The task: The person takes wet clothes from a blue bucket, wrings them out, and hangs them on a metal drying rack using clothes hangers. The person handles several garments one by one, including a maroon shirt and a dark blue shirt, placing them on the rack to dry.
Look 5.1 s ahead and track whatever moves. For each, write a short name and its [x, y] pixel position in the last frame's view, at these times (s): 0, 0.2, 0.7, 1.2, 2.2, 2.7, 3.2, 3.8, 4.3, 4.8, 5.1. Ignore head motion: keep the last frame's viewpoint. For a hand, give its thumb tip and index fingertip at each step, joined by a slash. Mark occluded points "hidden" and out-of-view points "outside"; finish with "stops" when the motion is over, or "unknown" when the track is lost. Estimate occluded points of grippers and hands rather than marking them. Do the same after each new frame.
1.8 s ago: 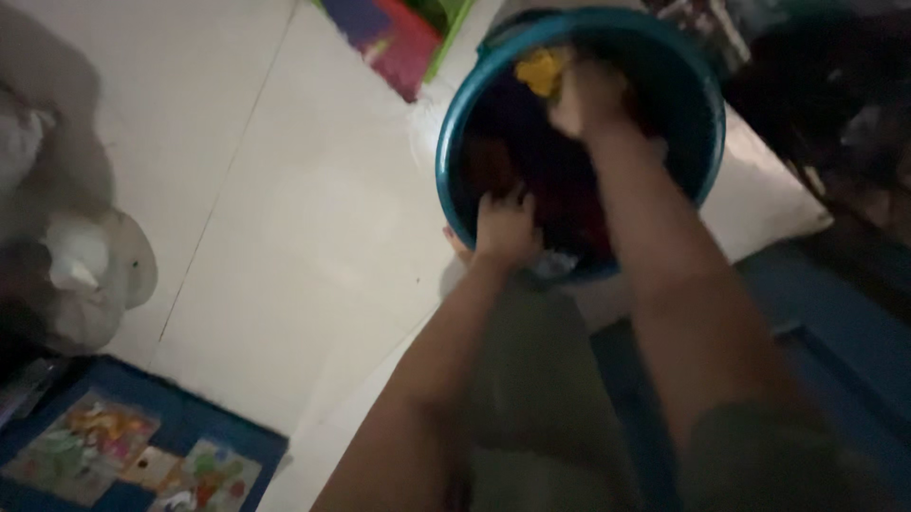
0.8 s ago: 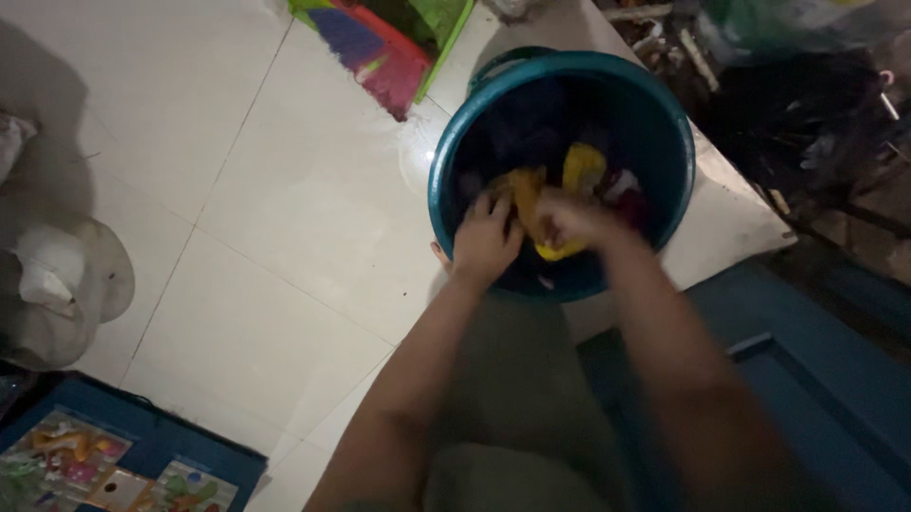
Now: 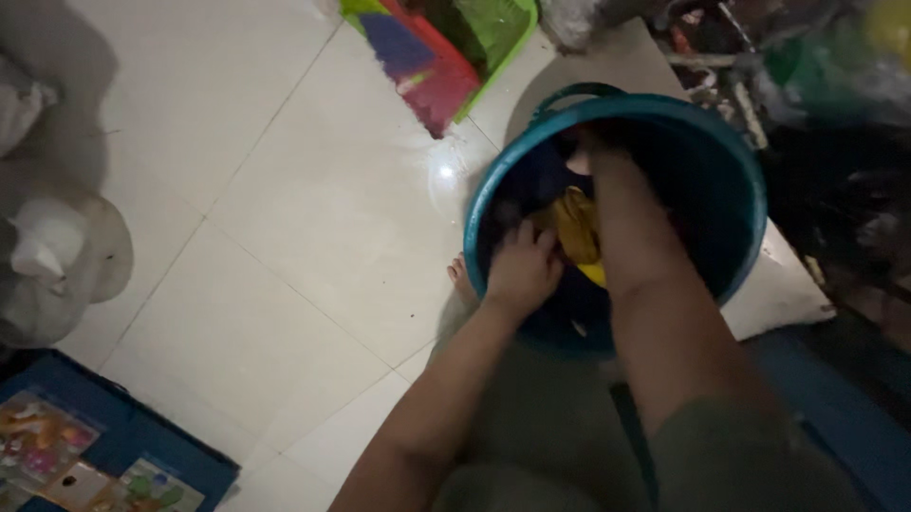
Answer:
dark maroon shirt: hidden [588, 147] [608, 226] [605, 290] outside outside outside hidden outside outside outside
left hand: [555, 261]/[548, 229] [553, 261]/[544, 223] [555, 266]/[555, 240] [555, 253]/[501, 283] [637, 412]/[641, 404] [578, 483]/[630, 447] outside unknown
right hand: [569, 159]/[577, 125] [580, 169]/[585, 145] [631, 262]/[650, 227] [626, 380]/[647, 348] outside outside outside unknown

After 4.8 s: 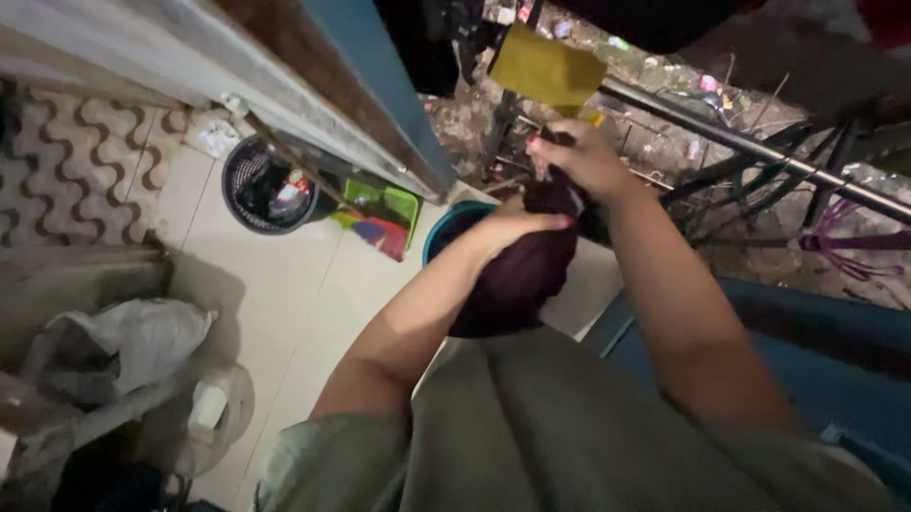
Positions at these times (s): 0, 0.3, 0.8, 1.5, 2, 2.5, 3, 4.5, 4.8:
dark maroon shirt: [524, 263] [509, 205] [541, 200] [506, 196] [509, 173] [571, 97] [750, 16] [733, 83] [582, 154]
left hand: [559, 223]/[566, 204] [589, 200]/[579, 181] [585, 180]/[565, 159] [494, 224]/[477, 200] [510, 160]/[493, 125] [558, 88]/[535, 65] outside [714, 118]/[709, 58] [577, 141]/[573, 114]
right hand: [539, 148]/[537, 155] [556, 116]/[557, 125] [599, 139]/[603, 134] [575, 151]/[510, 152] [595, 168]/[508, 195] [645, 90]/[612, 61] [750, 100]/outside [622, 195]/[614, 183] [595, 240]/[621, 213]

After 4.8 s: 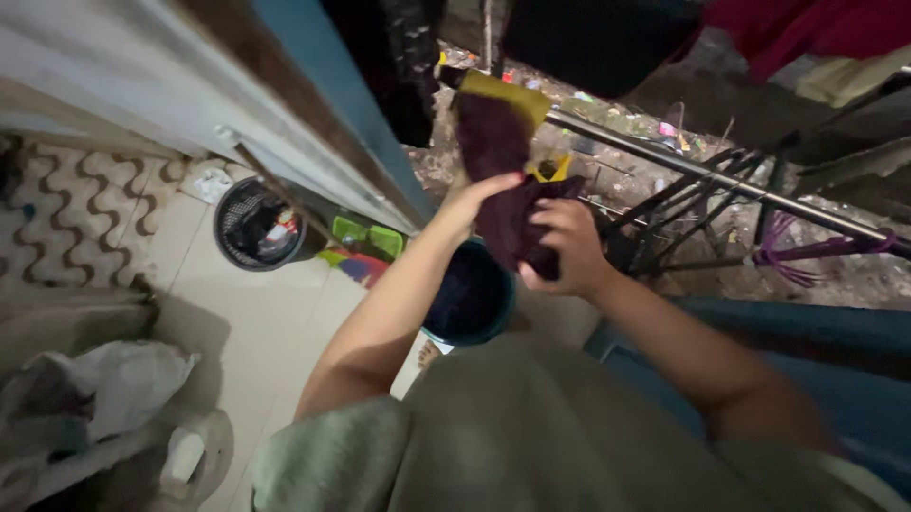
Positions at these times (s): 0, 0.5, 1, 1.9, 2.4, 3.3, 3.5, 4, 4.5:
dark maroon shirt: [515, 192] [408, 301] [379, 330] [404, 302] [462, 289] [501, 266] [502, 280] [462, 277] [395, 303]
black clothes hanger: hidden hidden hidden hidden hidden [710, 251] [722, 263] [576, 297] [426, 224]
left hand: [512, 182]/[513, 159] [355, 276]/[396, 287] [386, 375]/[337, 295] [336, 256]/[360, 266] [442, 222]/[446, 227] [556, 272]/[561, 254] [542, 269]/[547, 256] [453, 248]/[461, 240] [366, 274]/[366, 257]
right hand: [528, 266]/[545, 242] [452, 299]/[452, 265] [369, 272]/[389, 262] [481, 257]/[493, 250] [612, 233]/[628, 219] [687, 257]/[706, 255] [694, 272]/[710, 276] [547, 282]/[558, 276] [433, 252]/[439, 238]

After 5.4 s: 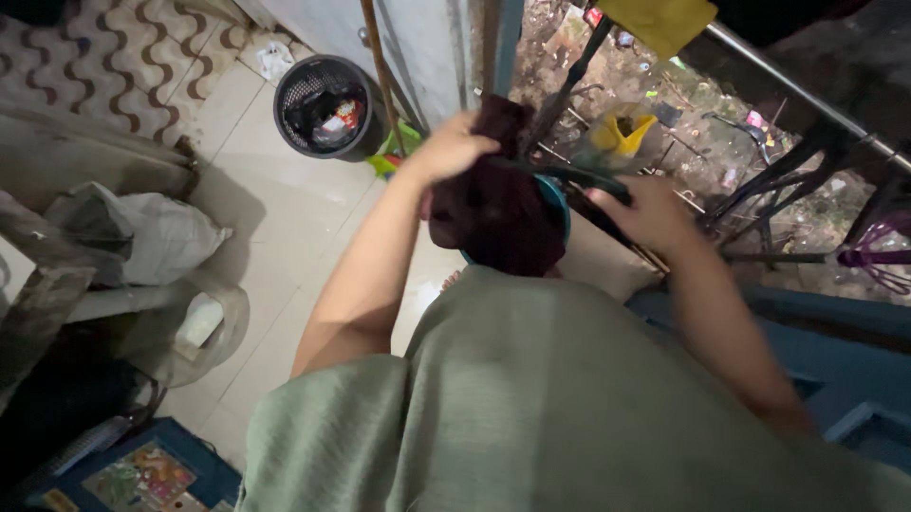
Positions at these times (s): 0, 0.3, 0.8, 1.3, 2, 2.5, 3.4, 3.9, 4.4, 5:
dark maroon shirt: [495, 206] [501, 197] [506, 194] [511, 176] [529, 66] outside hidden hidden hidden outside
black clothes hanger: [569, 176] [582, 174] [552, 146] [539, 168] outside hidden hidden hidden hidden hidden
left hand: [492, 147]/[501, 130] [560, 188]/[545, 167] [521, 150]/[515, 134] [494, 150]/[483, 124] outside unknown
right hand: [595, 199]/[604, 196] [565, 177]/[569, 176] [696, 121]/[670, 102] [601, 133]/[620, 116] [670, 59]/[658, 18] outside unknown

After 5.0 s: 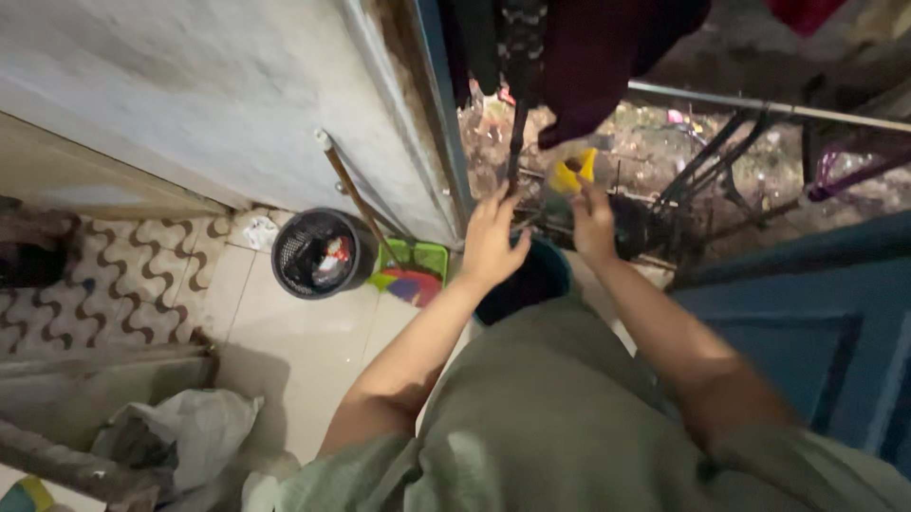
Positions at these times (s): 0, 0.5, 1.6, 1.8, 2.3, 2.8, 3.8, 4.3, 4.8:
burgundy garment: hidden hidden [488, 297] [488, 297] [488, 297] [488, 311] [620, 395] [521, 348] [477, 371]
dark blue shirt: [521, 284] [521, 284] [489, 326] [506, 344] [488, 346] [486, 344] [523, 293] stops
left hand: [528, 230]/[518, 190] [496, 365]/[497, 336] [480, 373]/[479, 385] [486, 369]/[490, 378] [477, 378]/[478, 375] [484, 361]/[474, 352] [524, 346]/[529, 344] [510, 368]/[513, 348] [505, 392]/[503, 372]
right hand: [573, 198]/[578, 177] [538, 351]/[535, 334] [511, 369]/[516, 359] [537, 389]/[541, 379] [509, 342]/[496, 322] [496, 325]/[496, 320] [624, 404]/[626, 381] [578, 379]/[577, 346] [534, 345]/[536, 343]

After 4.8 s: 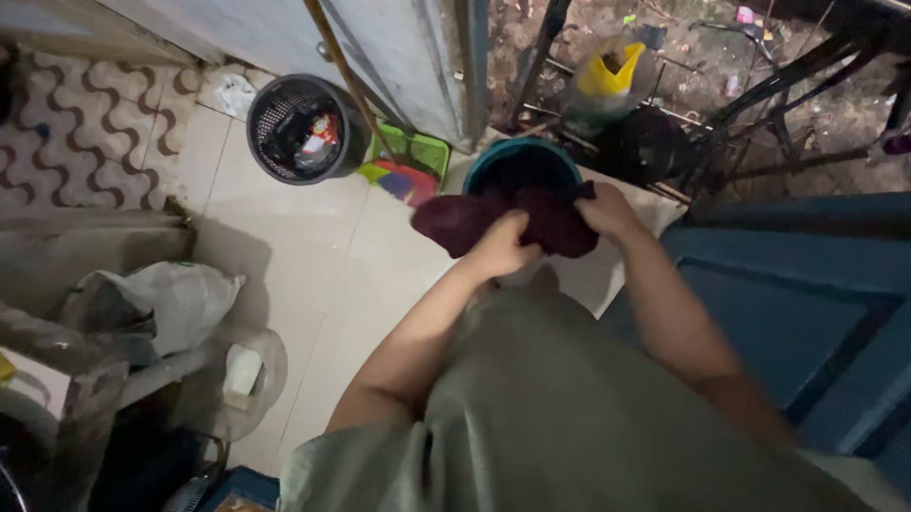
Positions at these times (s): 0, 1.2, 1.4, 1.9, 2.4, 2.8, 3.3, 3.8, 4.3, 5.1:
burgundy garment: [510, 220] outside outside outside outside outside outside outside outside outside
left hand: [539, 249]/[540, 227] outside outside outside outside outside outside/[597, 40] outside outside outside
right hand: [579, 202]/[578, 201] outside outside outside outside [674, 35]/outside outside outside outside outside

